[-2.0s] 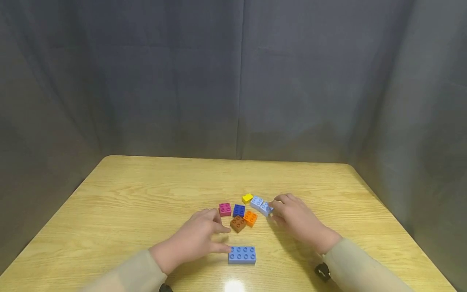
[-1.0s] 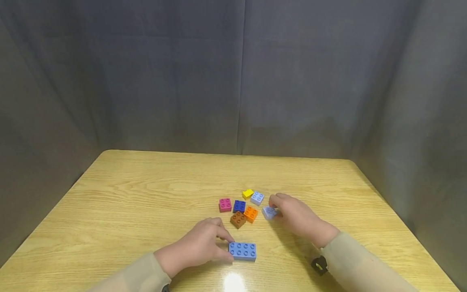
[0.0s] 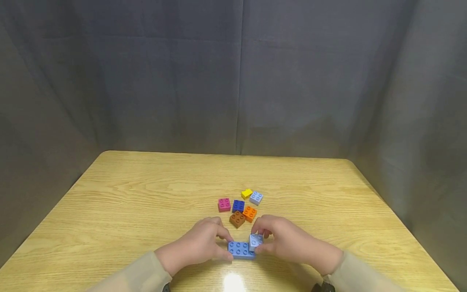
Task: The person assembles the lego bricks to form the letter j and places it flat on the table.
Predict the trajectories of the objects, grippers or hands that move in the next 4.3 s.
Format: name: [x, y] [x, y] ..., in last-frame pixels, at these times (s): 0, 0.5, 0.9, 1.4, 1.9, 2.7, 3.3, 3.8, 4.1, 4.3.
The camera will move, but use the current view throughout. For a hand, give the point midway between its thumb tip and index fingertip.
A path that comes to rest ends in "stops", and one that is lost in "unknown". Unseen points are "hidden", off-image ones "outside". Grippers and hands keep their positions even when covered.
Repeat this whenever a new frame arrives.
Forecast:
brown square brick: [237, 219] [237, 219] [237, 219] [237, 219] [238, 218] [234, 233] [229, 246] stops
left hand: [235, 245] [235, 245] [235, 246] [234, 240] [238, 217] [238, 228] [234, 240] stops
right hand: [254, 238] [253, 242] [253, 243] [253, 245] [253, 245] [255, 246] [254, 246] [254, 245] [253, 237] [260, 212]

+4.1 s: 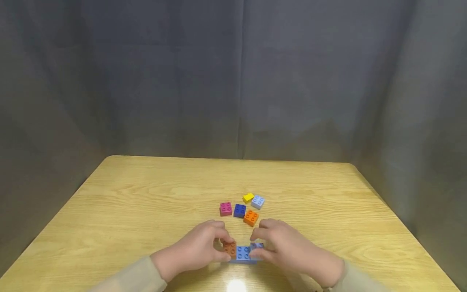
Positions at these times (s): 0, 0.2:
right hand: [253, 240] [261, 215]

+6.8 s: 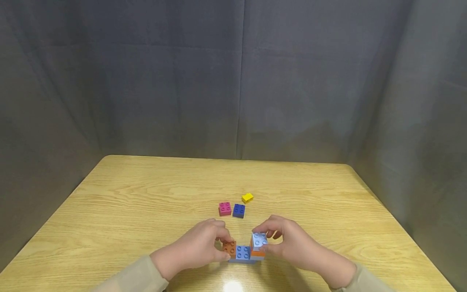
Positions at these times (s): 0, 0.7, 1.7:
right hand: [255, 235] [255, 238] [256, 207]

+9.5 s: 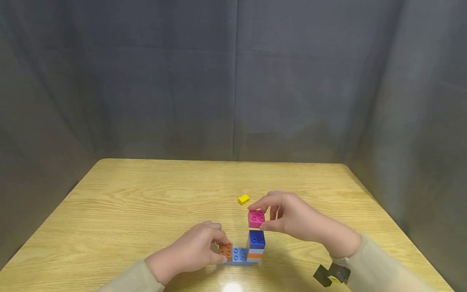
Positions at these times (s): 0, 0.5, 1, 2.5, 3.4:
light blue square brick: [254, 260] [254, 260] [254, 260] [255, 259] [256, 247]
orange square brick: [255, 255] [255, 255] [255, 255] [256, 255] [256, 241]
light blue square brick: [255, 251] [255, 251] [255, 251] [257, 250] [256, 233]
dark blue square brick: [257, 239] [257, 239] [257, 239] [258, 245] [257, 225]
magenta square brick: [256, 218] [259, 230] [260, 233] [260, 232] [256, 214]
right hand: [254, 216] [257, 227] [257, 231] [257, 228] [254, 208]

